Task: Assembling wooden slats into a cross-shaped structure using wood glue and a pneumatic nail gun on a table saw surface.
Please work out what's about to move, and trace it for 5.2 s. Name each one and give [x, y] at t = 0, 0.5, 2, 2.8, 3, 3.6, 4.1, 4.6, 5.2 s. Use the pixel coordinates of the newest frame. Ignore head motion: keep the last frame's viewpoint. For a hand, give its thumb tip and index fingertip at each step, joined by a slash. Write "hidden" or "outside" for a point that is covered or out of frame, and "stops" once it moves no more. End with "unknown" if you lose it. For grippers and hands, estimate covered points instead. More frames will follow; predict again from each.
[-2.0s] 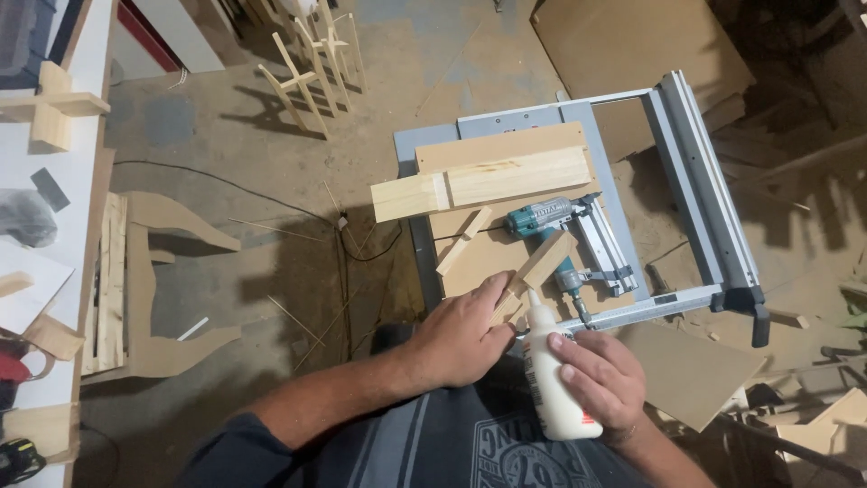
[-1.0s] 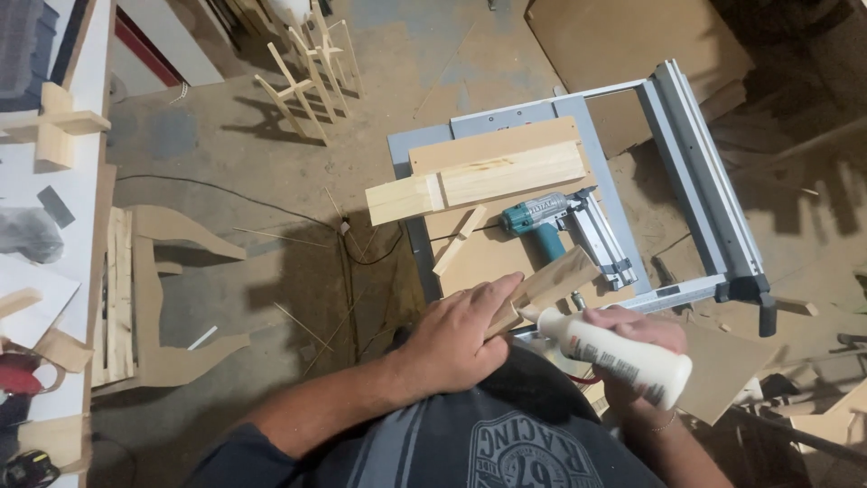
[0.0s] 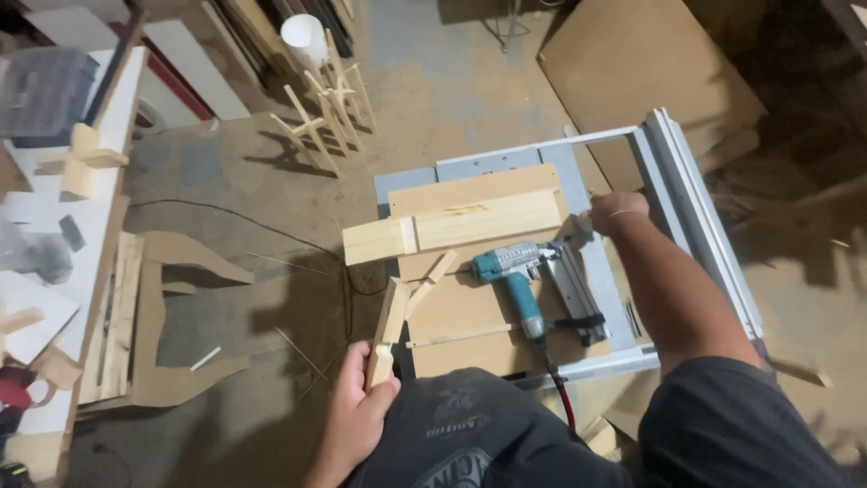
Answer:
white wood glue bottle: [585, 225] hidden [566, 183] stops
notched wooden slat: [387, 332] [371, 337] [374, 301] [431, 302] [438, 312] [448, 336] [451, 338] [439, 335] [438, 339]
notched wooden slat: [431, 281] [431, 281] [433, 353] [412, 329] [417, 336] [410, 348] [410, 349] [403, 352] [399, 355]
left hand: [391, 380]/[389, 353] [383, 373]/[375, 359] [380, 338]/[377, 323] [417, 345]/[425, 317] [420, 348]/[424, 330] [429, 372]/[421, 347] [428, 370]/[422, 347] [424, 375]/[423, 353] [423, 379]/[407, 369]
right hand: [589, 211]/[599, 212] [527, 198]/[530, 186] [459, 364]/[452, 335] [439, 350]/[435, 334] [436, 360]/[444, 337] [430, 377]/[431, 341] [432, 372]/[434, 341] [420, 381]/[453, 381] [420, 392]/[453, 380]

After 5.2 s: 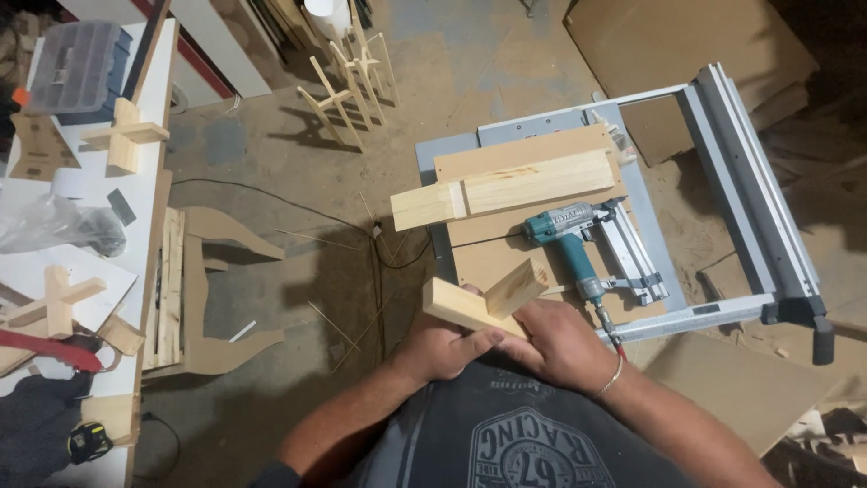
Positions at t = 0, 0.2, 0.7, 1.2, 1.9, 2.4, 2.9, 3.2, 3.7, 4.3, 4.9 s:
notched wooden slat: [512, 291] [518, 290] [520, 306] [516, 308] [500, 281] [500, 281] [495, 267] [501, 268] [636, 309] [505, 313] [505, 301]
notched wooden slat: [471, 308] [476, 308] [464, 312] [458, 317] [455, 299] [455, 301] [477, 272] [485, 273] [609, 310] [499, 308] [501, 300]
left hand: [506, 327]/[485, 319] [511, 326]/[485, 316] [506, 333]/[481, 308] [501, 336]/[475, 304] [498, 310]/[477, 300] [503, 314]/[472, 298] [502, 317]/[477, 292] [504, 319]/[480, 286] [464, 314]/[453, 299] [489, 305]/[478, 300] [487, 310]/[481, 305]
right hand: [493, 344]/[522, 333] [503, 338]/[529, 336] [495, 351]/[500, 320] [480, 339]/[514, 335] [479, 323]/[513, 325] [482, 319]/[508, 322] [482, 306]/[498, 308] [484, 309]/[503, 308] [596, 341]/[612, 337] [519, 321]/[518, 305] [508, 291]/[510, 285]

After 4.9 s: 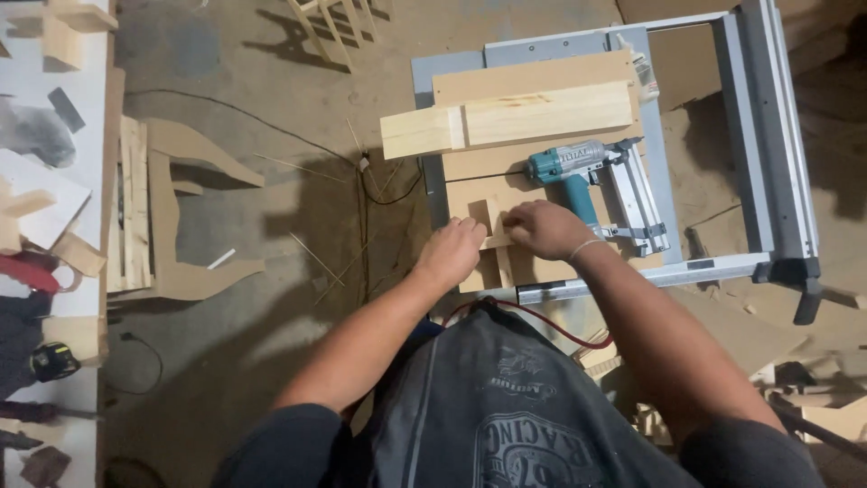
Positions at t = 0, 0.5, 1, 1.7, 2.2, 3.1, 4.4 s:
notched wooden slat: [499, 241] [488, 224] [482, 210] [501, 229] [480, 219] hidden [501, 151]
notched wooden slat: [494, 240] [463, 220] [457, 214] [494, 237] [495, 217] hidden hidden
left hand: [479, 250]/[473, 244] [482, 238]/[477, 240] [482, 233]/[476, 238] [480, 239]/[476, 243] [484, 253]/[472, 241] [516, 198]/[496, 176] [470, 158]/[466, 146]
right hand: [504, 231]/[505, 224] [473, 200]/[501, 213] [478, 202]/[504, 211] [504, 189]/[507, 189] [511, 250]/[516, 236] [449, 133]/[448, 149] [468, 144]/[456, 121]

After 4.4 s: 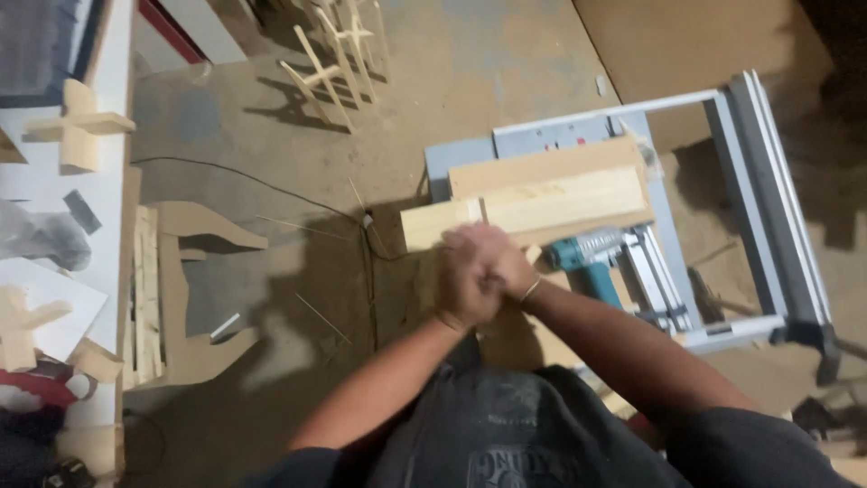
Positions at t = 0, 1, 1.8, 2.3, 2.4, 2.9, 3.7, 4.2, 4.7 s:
notched wooden slat: [530, 253] [520, 292] [526, 345] [619, 418] [605, 420] [568, 398] [541, 365] [537, 421] [509, 381]
notched wooden slat: hidden [540, 308] [555, 367] [582, 448] [592, 442] [554, 394] [502, 361] [473, 424] [472, 371]
left hand: [503, 270]/[496, 253] [507, 311]/[514, 319] [513, 358]/[537, 374] [554, 410]/[547, 400] [551, 411]/[543, 396] [552, 412]/[525, 366] [500, 385]/[490, 347] [494, 445]/[493, 402] [483, 401]/[470, 376]
right hand: [493, 241]/[480, 220] [637, 370]/[628, 356] [570, 446]/[568, 398] [610, 430]/[630, 353] [634, 439]/[616, 357] [584, 385]/[580, 349] [527, 385]/[525, 391] [513, 415]/[517, 415] [509, 385]/[499, 396]

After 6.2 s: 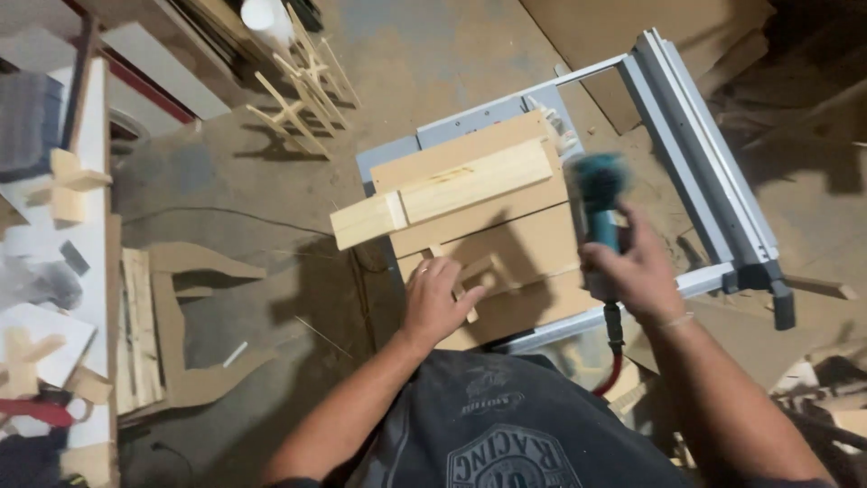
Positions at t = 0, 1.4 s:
notched wooden slat: [469, 272] [487, 278]
teal pneumatic nail gun: [597, 217] [671, 198]
left hand: [484, 297]/[465, 277] [615, 241]/[594, 234]
right hand: [586, 259]/[605, 205] [661, 213]/[650, 234]

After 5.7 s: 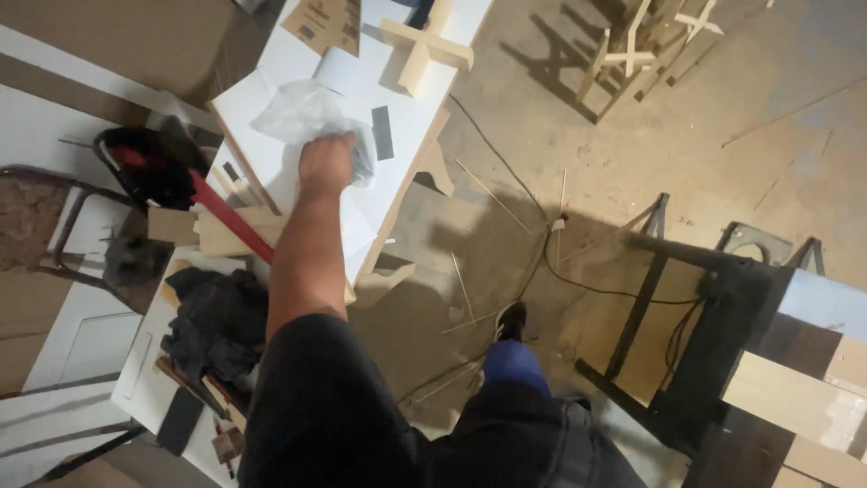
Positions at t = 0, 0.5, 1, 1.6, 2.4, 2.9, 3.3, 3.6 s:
clear plastic bag of nails: [314, 122] [318, 105] [346, 103] stops
short dark strip of nails: hidden [348, 179] [351, 173] [556, 337] outside outside outside outside
left hand: [345, 151]/[352, 146] [336, 136]/[330, 124] [397, 183]/[380, 185] [482, 188]/[483, 181] outside outside outside outside

